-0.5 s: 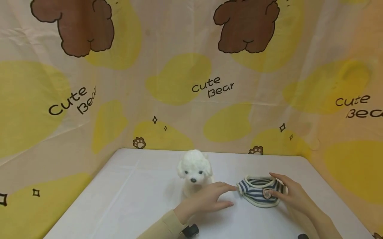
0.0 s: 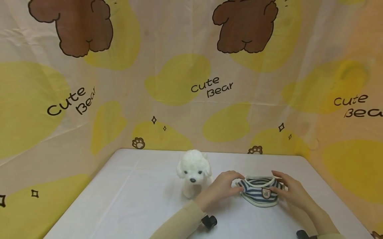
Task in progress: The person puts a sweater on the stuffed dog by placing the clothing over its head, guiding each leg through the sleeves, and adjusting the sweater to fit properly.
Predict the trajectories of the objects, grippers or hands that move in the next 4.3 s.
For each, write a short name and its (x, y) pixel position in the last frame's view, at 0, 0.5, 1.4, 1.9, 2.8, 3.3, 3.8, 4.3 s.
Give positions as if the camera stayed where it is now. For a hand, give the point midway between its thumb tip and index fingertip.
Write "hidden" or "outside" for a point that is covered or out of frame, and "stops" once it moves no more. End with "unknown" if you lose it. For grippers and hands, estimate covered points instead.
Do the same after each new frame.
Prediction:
blue and white striped sweater: (261, 191) (260, 194) (259, 195) (259, 188) (224, 160) (204, 155) (193, 161) (194, 165)
left hand: (242, 184) (242, 185) (240, 187) (239, 176) (204, 149) (182, 145) (172, 152) (173, 157)
right hand: (269, 180) (269, 186) (267, 185) (269, 178) (237, 152) (215, 146) (203, 151) (203, 157)

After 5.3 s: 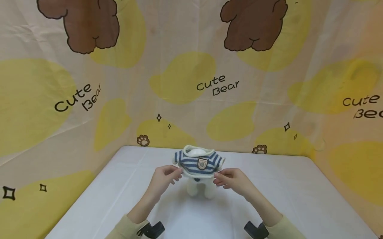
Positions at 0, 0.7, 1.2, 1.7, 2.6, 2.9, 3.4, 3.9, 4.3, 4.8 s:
white stuffed dog: (200, 182) (200, 182) (200, 182) (200, 182) (199, 169) (200, 170) stops
blue and white striped sweater: (199, 163) (200, 165) (200, 176) (200, 176) (199, 177) (200, 178) (202, 180) stops
left hand: (180, 171) (183, 176) (183, 179) unknown
right hand: (213, 176) (212, 178) (215, 187) (222, 169) (204, 162) (206, 163) (208, 163) (210, 166) stops

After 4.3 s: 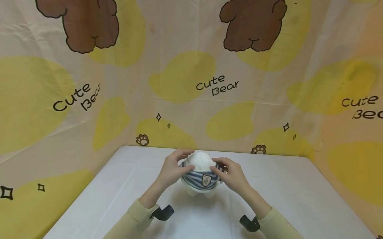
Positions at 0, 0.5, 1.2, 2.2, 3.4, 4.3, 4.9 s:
blue and white striped sweater: (200, 179) (201, 182) (202, 183) (202, 183) (202, 184) (204, 191) (204, 194)
left hand: (191, 159) (196, 164) stops
right hand: (209, 165) (208, 165) (209, 166) (214, 186) (207, 192) (211, 210) (212, 212)

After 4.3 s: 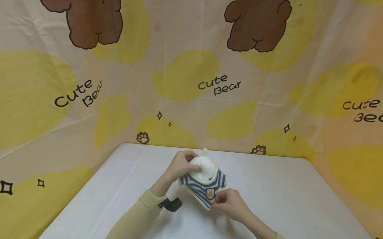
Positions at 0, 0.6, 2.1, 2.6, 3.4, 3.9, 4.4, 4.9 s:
right hand: (212, 209) (213, 211) (205, 188) (205, 192) (204, 199) (207, 198) (218, 171) (217, 173)

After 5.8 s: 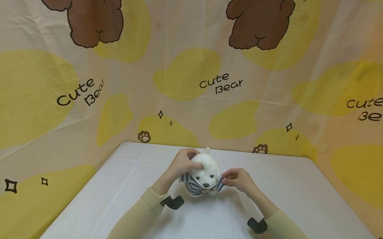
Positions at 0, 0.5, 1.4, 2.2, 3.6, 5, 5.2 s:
left hand: (200, 162) (203, 158) (187, 169) (183, 174) (187, 171) (191, 167) (193, 167)
right hand: (220, 180) (212, 158) (206, 160) (207, 161) (221, 169) (214, 169) (215, 169)

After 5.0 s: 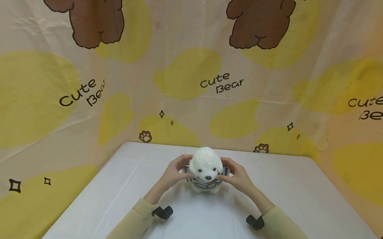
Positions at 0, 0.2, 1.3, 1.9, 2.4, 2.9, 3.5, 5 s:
white stuffed dog: (206, 171) (207, 171) (219, 172) (221, 173) (212, 175) (208, 176) (212, 185) (218, 183)
blue and white striped sweater: (205, 184) (206, 184) (219, 179) (220, 175) (210, 175) (207, 175) (211, 176) (217, 171)
left hand: (192, 167) (194, 166) (205, 159) (205, 158) (201, 156) (197, 161) (201, 169) (209, 179)
right hand: (215, 169) (216, 169) (227, 161) (229, 162) (222, 167) (217, 169) (218, 172) (226, 175)

